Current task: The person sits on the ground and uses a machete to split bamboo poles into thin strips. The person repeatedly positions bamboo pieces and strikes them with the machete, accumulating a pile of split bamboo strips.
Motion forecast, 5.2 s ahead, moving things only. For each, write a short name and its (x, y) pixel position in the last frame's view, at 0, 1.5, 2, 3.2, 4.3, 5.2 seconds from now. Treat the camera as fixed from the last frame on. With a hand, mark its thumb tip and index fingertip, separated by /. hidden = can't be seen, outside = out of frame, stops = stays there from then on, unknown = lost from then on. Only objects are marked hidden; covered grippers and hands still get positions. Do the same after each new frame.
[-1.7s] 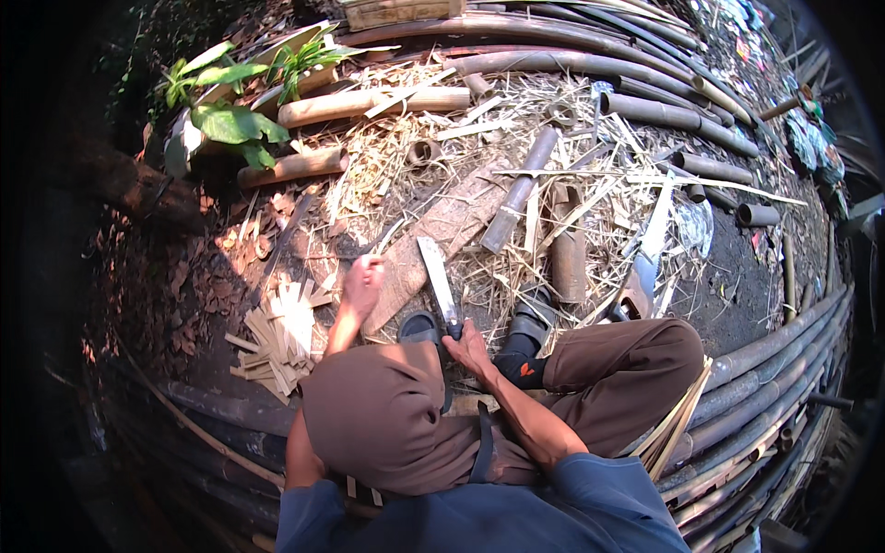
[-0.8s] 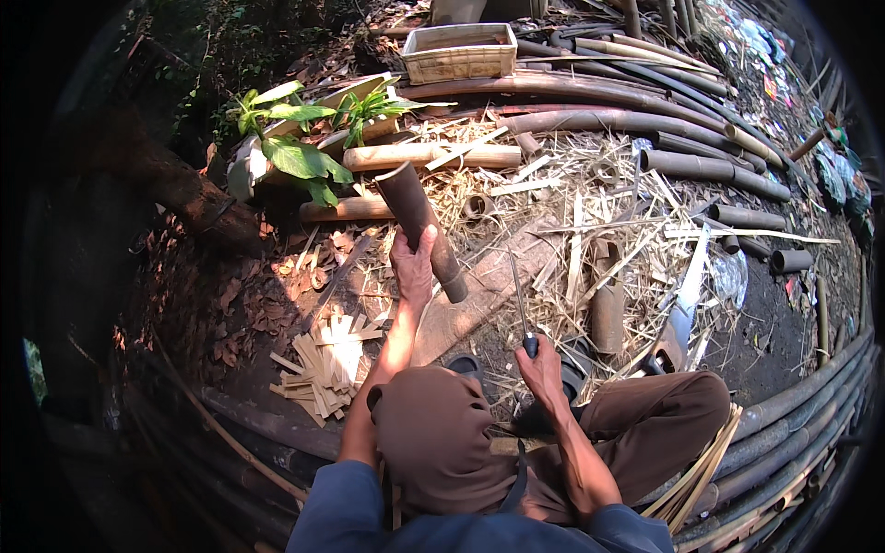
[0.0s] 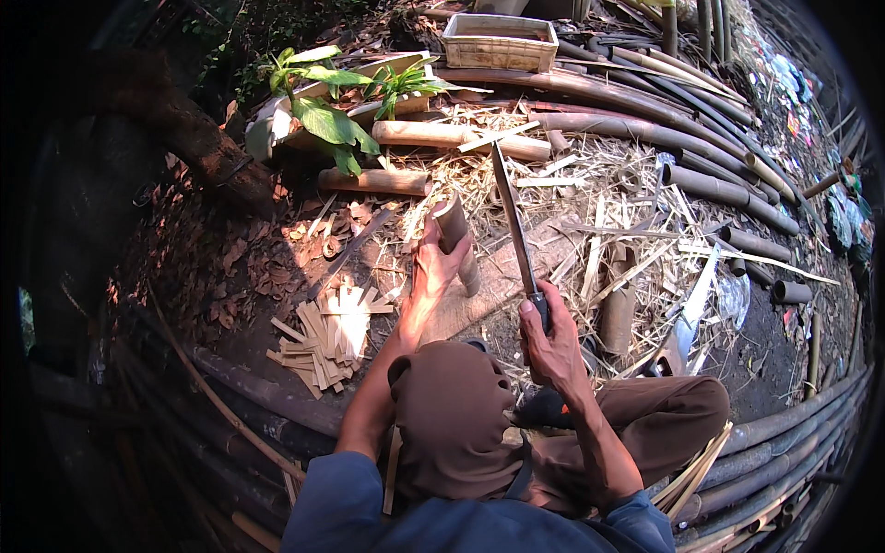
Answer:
machete with black handle: (517, 235) (513, 205) (514, 200) (491, 264) (546, 227) (525, 211)
split bamboo piece: (456, 243) (497, 252) (501, 247) (471, 255) (487, 224) (520, 248)
left hand: (465, 240)/(449, 213) (497, 249)/(493, 237) (458, 202)/(452, 182) (430, 222)/(425, 230) (486, 211)/(472, 185) (504, 255)/(506, 227)
right hand: (526, 304)/(529, 289) (524, 291)/(530, 264) (536, 283)/(535, 264) (498, 299)/(495, 317) (560, 291)/(553, 280) (540, 289)/(542, 259)

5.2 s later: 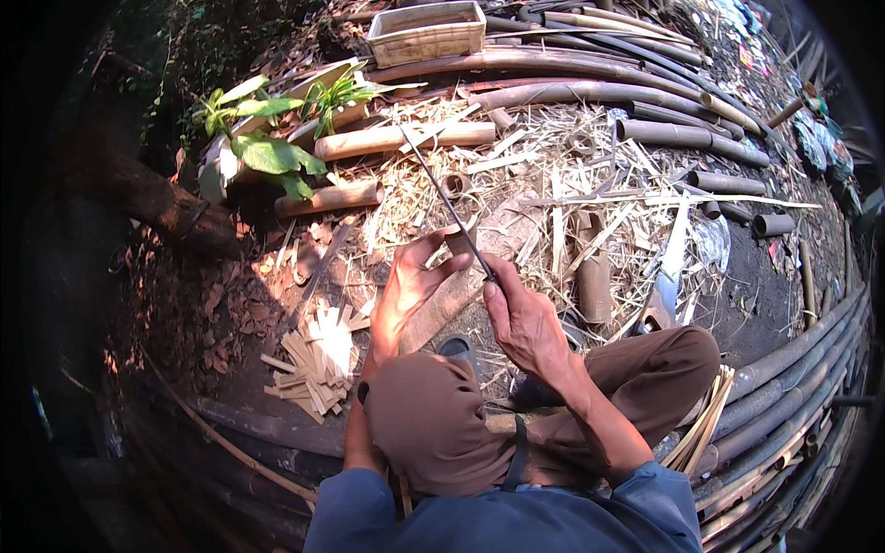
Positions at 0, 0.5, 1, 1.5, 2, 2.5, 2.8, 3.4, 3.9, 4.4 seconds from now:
machete with black handle: (452, 212) (453, 232) (469, 185) (462, 219) (473, 218) (503, 212) (487, 299) (488, 252) (420, 266) (447, 282)
split bamboo piece: (462, 246) (447, 238) (470, 222) (462, 216) (476, 209) (474, 180) (417, 238) (418, 246) (419, 270) (417, 269)
left hand: (446, 258)/(441, 229) (459, 141)/(458, 135) (491, 163)/(479, 158) (450, 152)/(445, 167) (477, 137)/(463, 146) (488, 147)/(474, 154) (362, 183)/(381, 196) (379, 203)/(390, 197) (342, 243)/(368, 261) (345, 237)/(369, 264)
right hand: (484, 289)/(482, 256) (470, 278)/(470, 256) (499, 245)/(503, 238) (474, 263)/(485, 269) (485, 251)/(494, 246) (522, 254)/(527, 257) (497, 337)/(503, 341) (495, 311)/(511, 297) (440, 316)/(445, 324) (473, 318)/(477, 328)

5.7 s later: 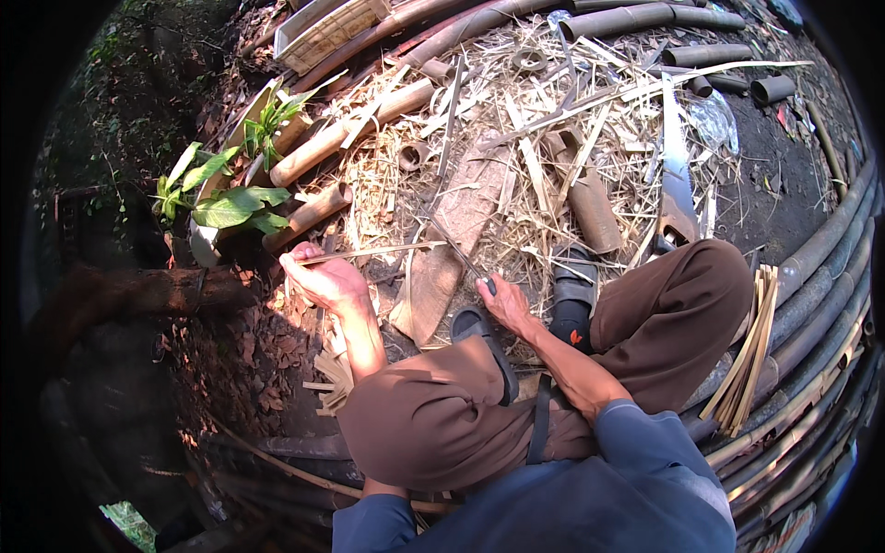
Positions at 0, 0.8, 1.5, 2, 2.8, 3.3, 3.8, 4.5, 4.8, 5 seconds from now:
machete with black handle: (459, 252) (390, 269) (415, 281) (346, 281) (461, 260) (407, 225) (463, 131) (452, 142) (389, 320) (430, 177)
split bamboo piece: (368, 252) (373, 272) (377, 262) (376, 268) (373, 269) (351, 276) (391, 380) (399, 381) (388, 315) (400, 358)
left hand: (277, 261)/(299, 262) (295, 280)/(313, 283) (297, 266)/(320, 272) (282, 287)/(313, 293) (284, 284)/(311, 279) (353, 275)/(359, 277) (401, 387)/(401, 371) (406, 380)/(396, 363) (402, 330)/(404, 339) (414, 372)/(414, 348)
right hand: (476, 287)/(488, 289) (427, 310)/(440, 304) (428, 297)/(441, 304) (403, 314)/(414, 313) (481, 287)/(492, 293) (463, 257)/(463, 238) (496, 167)/(506, 174) (499, 186)/(507, 186) (448, 304)/(459, 296) (482, 206)/(488, 206)

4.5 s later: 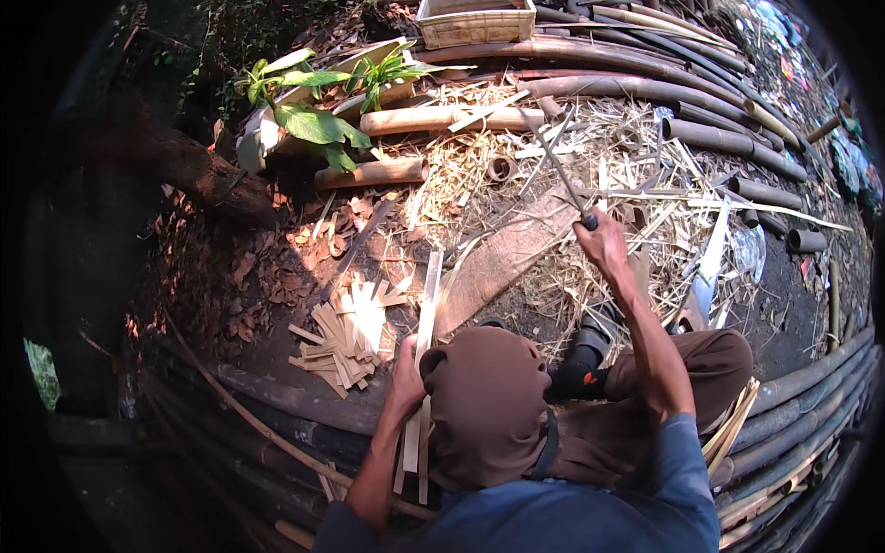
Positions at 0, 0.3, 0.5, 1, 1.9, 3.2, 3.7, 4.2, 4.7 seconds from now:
machete with black handle: (561, 173) (441, 295) (529, 192) (490, 224) (542, 240) (511, 230) (516, 237) (507, 225) (493, 208)
split bamboo piece: (422, 357) (447, 290) (448, 332) (438, 317) (448, 234) (503, 265) (507, 266) (505, 260) (500, 257)
left hand: (430, 357)/(425, 338) (454, 309)/(449, 318) (459, 349)/(462, 328) (441, 308)/(453, 299) (437, 211)/(444, 199) (497, 252)/(521, 248) (499, 253)/(523, 239) (500, 253)/(520, 263) (489, 247)/(513, 259)
right hand: (582, 227)/(587, 230) (503, 304)/(515, 301) (561, 236)/(564, 239) (534, 264)/(544, 265) (542, 312)/(548, 318) (543, 271)/(518, 284) (546, 270)/(520, 285) (535, 282)/(515, 264) (522, 294)/(513, 256)

